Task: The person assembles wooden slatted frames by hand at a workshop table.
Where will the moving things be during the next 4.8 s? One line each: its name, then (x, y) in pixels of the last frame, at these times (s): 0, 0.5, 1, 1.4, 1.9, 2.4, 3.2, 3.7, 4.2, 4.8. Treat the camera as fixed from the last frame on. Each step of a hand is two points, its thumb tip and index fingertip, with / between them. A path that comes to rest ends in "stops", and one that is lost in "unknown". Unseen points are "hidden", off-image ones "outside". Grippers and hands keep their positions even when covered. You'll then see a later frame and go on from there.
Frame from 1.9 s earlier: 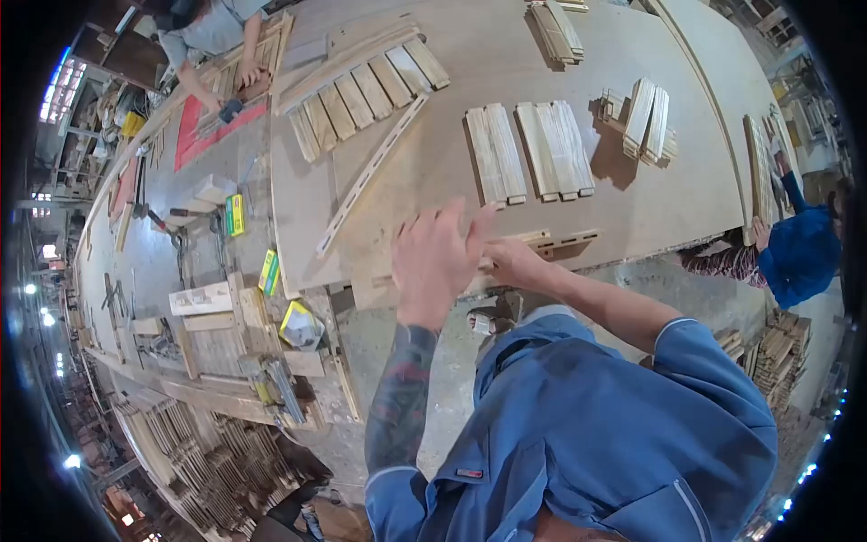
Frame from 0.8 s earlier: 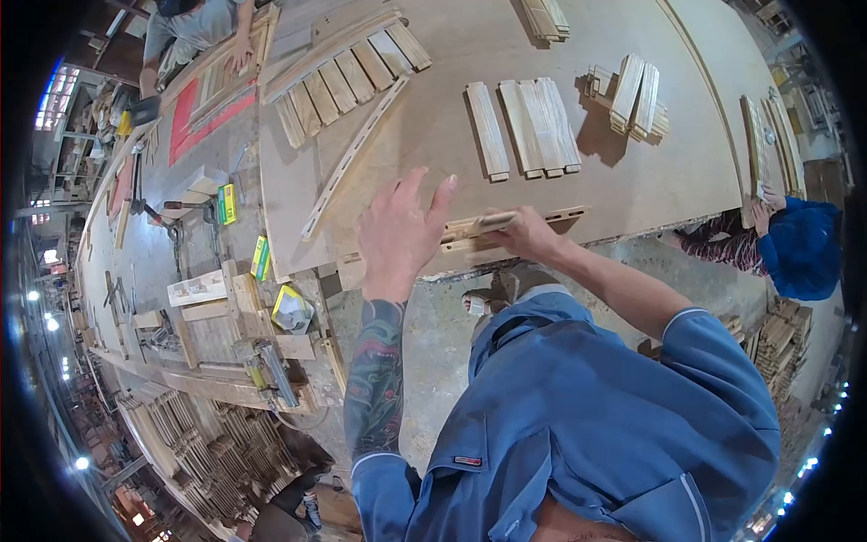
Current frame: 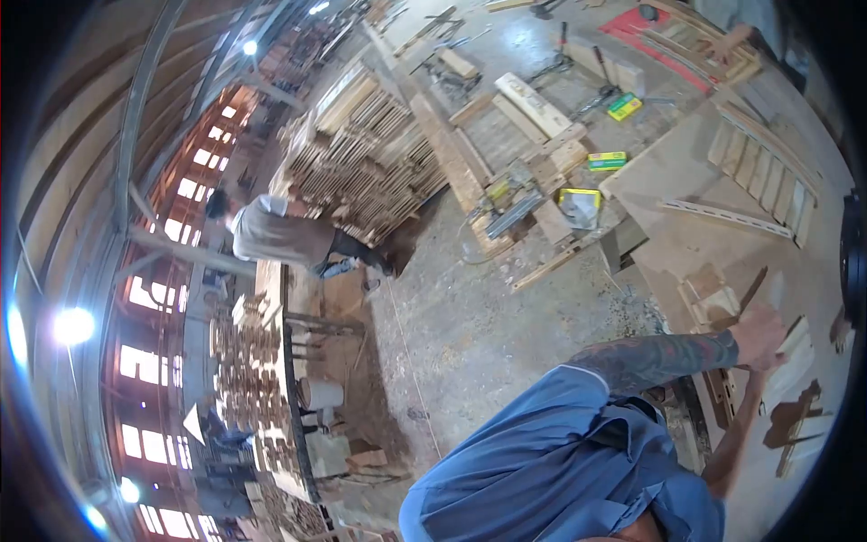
flat wooden slat: (781, 343) (781, 343) (781, 343) (781, 343) (781, 343) (770, 317) (758, 385) (783, 380) (786, 396) (783, 403)
left hand: (775, 361)/(764, 346) (778, 362)/(769, 344) (783, 337)/(769, 324) (781, 344)/(778, 327) (798, 382)/(797, 360) (789, 381)/(786, 355) (792, 376)/(789, 347) stops
right hand: (752, 350)/(760, 348) (739, 387)/(740, 384) (728, 377)/(731, 374) (732, 372)/(739, 364) (722, 384)/(729, 366) (751, 352)/(772, 342) (738, 390)/(743, 380) (763, 393)/(767, 390) (778, 409)/(785, 408) (761, 359)/(778, 364)

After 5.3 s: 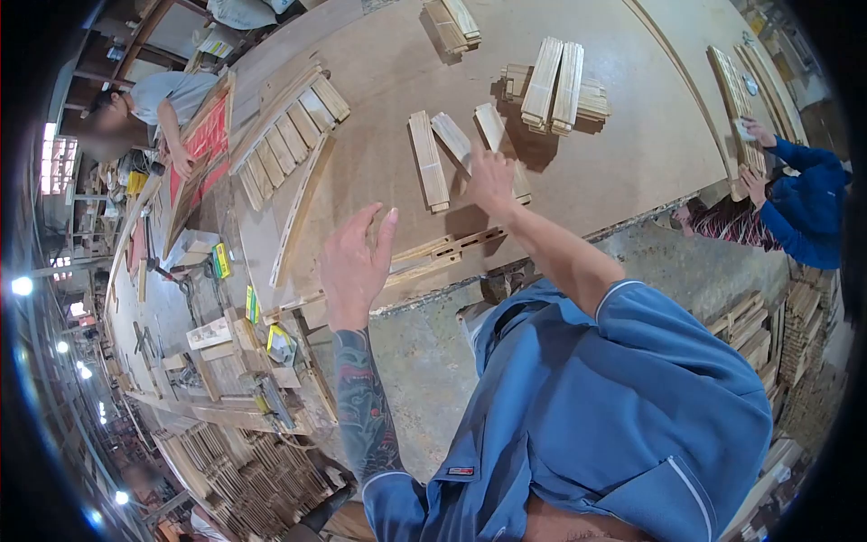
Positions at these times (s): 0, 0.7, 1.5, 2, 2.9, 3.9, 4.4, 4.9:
flat wooden slat: (499, 144) (499, 144) (499, 144) (495, 143) (504, 174) (507, 170) (477, 183) (471, 208)
flat wooden slat: (458, 146) (447, 199) hidden hidden hidden (422, 269) (419, 261) (419, 261)
left hand: (393, 217)/(377, 212) (390, 217)/(374, 212) (433, 190)/(423, 181) (453, 188)/(432, 189) (444, 181)/(419, 196) (409, 272)/(394, 267) (358, 298)/(338, 269) (353, 296)/(341, 274)
right hand: (466, 180)/(479, 154) (449, 238)/(446, 226) (447, 255)/(443, 248) (495, 187)/(497, 160) (496, 207)/(492, 206) (500, 199)/(510, 177) (475, 225)/(469, 202) (475, 239)/(467, 228)

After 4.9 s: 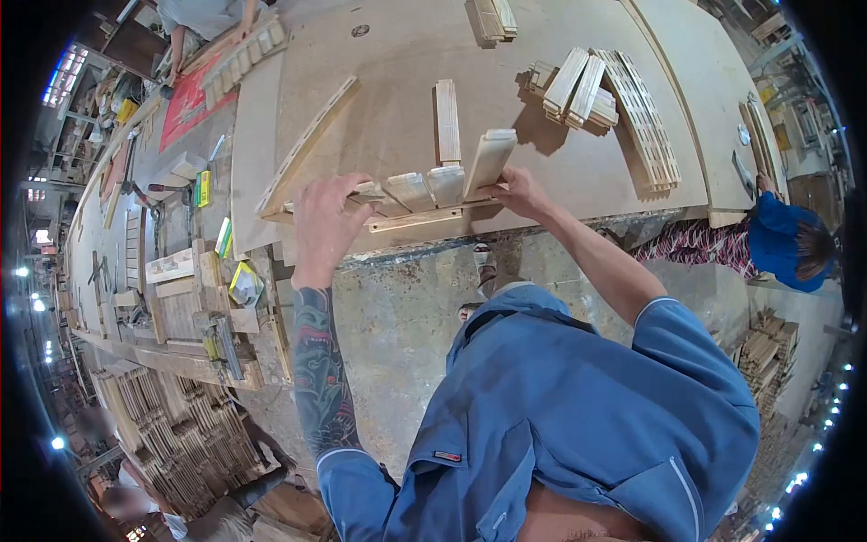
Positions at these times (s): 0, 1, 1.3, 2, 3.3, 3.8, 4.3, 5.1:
long slotted wooden rail: (386, 217) (386, 217) (386, 217) (386, 217) (395, 187) (403, 185) (394, 217) (375, 228)
flat wooden slat: hidden (319, 215) (317, 216) (326, 214) (322, 199) (317, 198) (301, 218) hidden
flat wooden slat: hidden (344, 208) (335, 143) (534, 165) hidden (478, 136) (457, 194) (422, 212)
flat wooden slat: (375, 198) (378, 199) (379, 200) (379, 200) (407, 185) (404, 181) (363, 203) (337, 221)
flat wooden slat: (409, 192) (409, 192) (409, 192) (409, 192) (440, 174) (434, 170) (393, 198) (364, 214)
flat wooden slat: (488, 164) (483, 178) (483, 178) (483, 178) hidden (472, 157) (450, 192) (426, 204)
flat wooden slat: (447, 123) (447, 123) (447, 123) (447, 123) (447, 123) (438, 133) (344, 178) (325, 196)
flat wooden slat: (446, 187) (446, 187) (446, 187) (446, 187) (457, 160) (450, 158) (418, 196) (394, 208)
left hand: (369, 207)/(363, 181) (305, 213)/(303, 200) (307, 208)/(298, 195) (306, 214)/(299, 198) (306, 221)/(303, 197) (305, 216)/(303, 196) (305, 217)/(299, 182) (305, 210)/(288, 168)
right hand: (487, 191)/(481, 181) (349, 212)/(344, 184) (344, 143)/(352, 123) (556, 164)/(565, 143) (466, 167)/(462, 157) (426, 113)/(435, 103) (341, 156)/(345, 136) (331, 177)/(329, 149)

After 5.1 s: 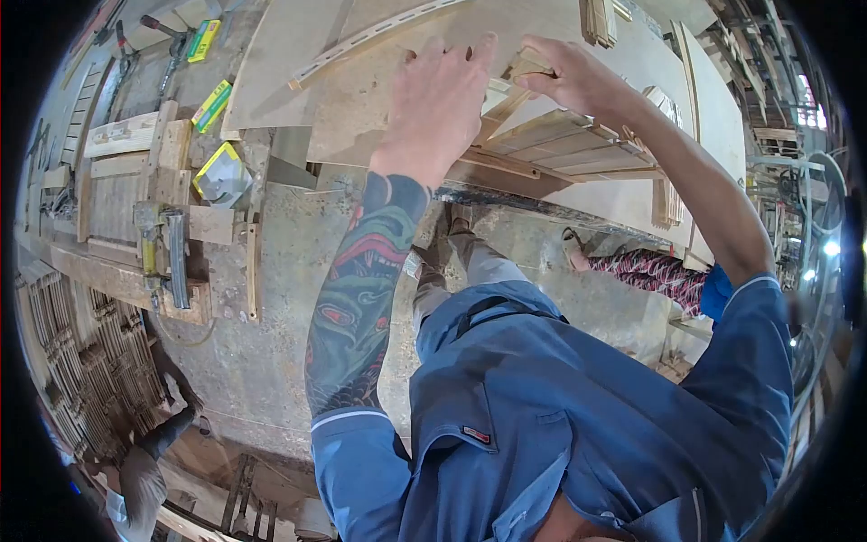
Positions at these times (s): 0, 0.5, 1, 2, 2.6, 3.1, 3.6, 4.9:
long slotted wooden rail: (508, 159) (500, 157) (499, 155) (479, 102) outside outside stops
long slotted wooden rail: (373, 31) (373, 31) (373, 31) (373, 31) outside outside stops
flat wooden slat: hidden hidden hidden (393, 215) (295, 67) outside stops
flat wooden slat: (616, 175) (616, 174) (604, 154) (576, 113) (455, 1) outside stops
flat wooden slat: (528, 134) hidden hidden (467, 181) (344, 44) outside stops
flat wooden slat: (558, 144) hidden hidden (500, 164) (370, 32) outside stops
flat wooden slat: (599, 165) hidden hidden (560, 123) (435, 8) outside stops
flat wooden slat: (512, 98) (512, 108) (504, 110) (444, 192) (319, 53) outside stops
flat wooden slat: (580, 154) hidden hidden (547, 140) (413, 14) outside stops
left hand: (464, 96)/(485, 37) (468, 97)/(490, 39) (470, 101)/(493, 37) (512, 188)/(513, 167) (389, 35)/(402, 38) (474, 53)/(467, 54) (496, 87)/(483, 79) (649, 222)/(642, 189)
right hand: (518, 81)/(515, 51) (531, 116)/(530, 94) (512, 124)/(512, 98) (588, 184)/(570, 154) (571, 171)/(566, 142) (583, 181)/(580, 161) (636, 188)/(636, 176) (600, 257)/(604, 260)

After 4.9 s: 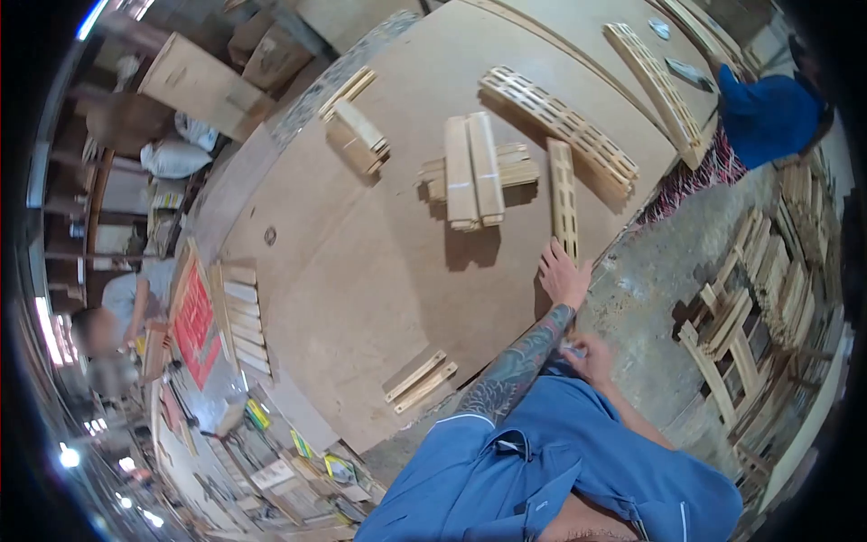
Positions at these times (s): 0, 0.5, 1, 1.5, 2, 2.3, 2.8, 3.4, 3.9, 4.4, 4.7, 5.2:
long slotted wooden rail: (557, 224) (383, 310) (316, 324) (316, 339) stops
long slotted wooden rail: (569, 224) (389, 314) (333, 367) (422, 381) (429, 378) stops
stack of wooden slats: (461, 171) (461, 171) (461, 171) (461, 171) (461, 171) (449, 185) (364, 319) (347, 323) (353, 332) (361, 322) (366, 315) (355, 350)
stack of wooden slats: (485, 167) (485, 167) (485, 167) (485, 167) (485, 167) (475, 178) (404, 284) (407, 282) (421, 279) (418, 271) (420, 265) (420, 260)
left hand: (587, 259)/(549, 238) (380, 375)/(364, 359) (317, 398)/(305, 389) (411, 400)/(403, 387) (435, 253)/(430, 255) (448, 215)/(438, 209) (373, 338)/(358, 334) (366, 326)/(345, 323) (354, 334)/(340, 336) (349, 341)/(339, 338) (355, 341)/(342, 337) (346, 285)/(332, 272)
right hand: (565, 353)/(574, 346) (522, 380)/(528, 372) (444, 388)/(430, 361) (459, 364)/(442, 357) (510, 200)/(528, 194) (477, 211)/(490, 198) (422, 298)/(436, 277) (404, 294)/(416, 283) (419, 275)/(435, 262) (434, 255)/(443, 246) (447, 252)/(451, 244) (484, 281)/(486, 264)

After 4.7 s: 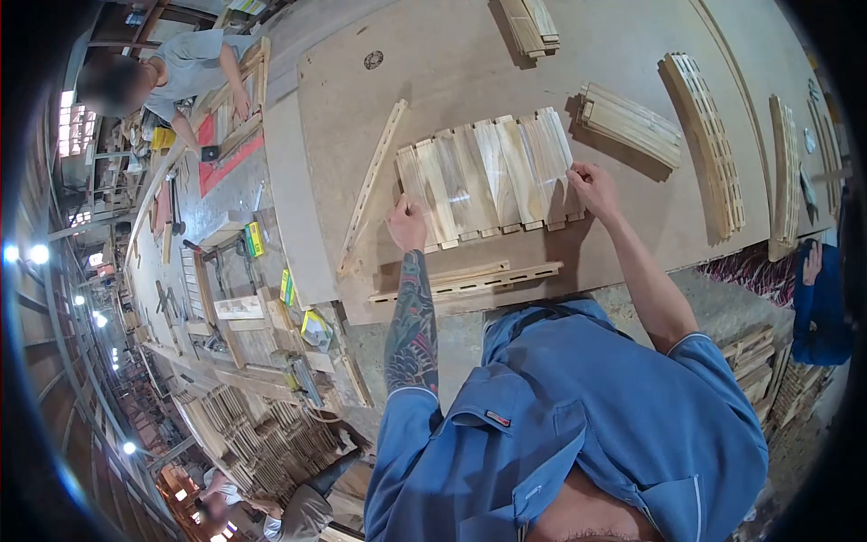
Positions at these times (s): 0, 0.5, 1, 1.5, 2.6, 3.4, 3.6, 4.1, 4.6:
stack of wooden slats: (447, 187) (422, 218) (422, 218) (422, 218) hidden hidden hidden hidden hidden
flat wooden slat: hidden (476, 182) (447, 228) (349, 290) (286, 345) hidden hidden hidden hidden
flat wooden slat: hidden hidden hidden (365, 289) (415, 209) (373, 308) (343, 338) hidden hidden
flat wooden slat: hidden hidden hidden (396, 215) (396, 215) (396, 215) (396, 215) (395, 211) (418, 259)
left hand: (417, 207)/(402, 197) (446, 147)/(437, 125) (437, 182)/(439, 178) (324, 299)/(331, 287) (278, 341)/(275, 324) (302, 321)/(323, 296) (302, 321)/(323, 295) (357, 303)/(355, 291) (358, 301)/(349, 287)
right hand: (570, 174)/(573, 169) (593, 224)/(598, 209) (536, 259)/(545, 231) (365, 311)/(366, 296) (430, 228)/(451, 207) (392, 309)/(387, 295) (390, 309)/(382, 296) (423, 239)/(435, 211) (424, 279)/(427, 267)

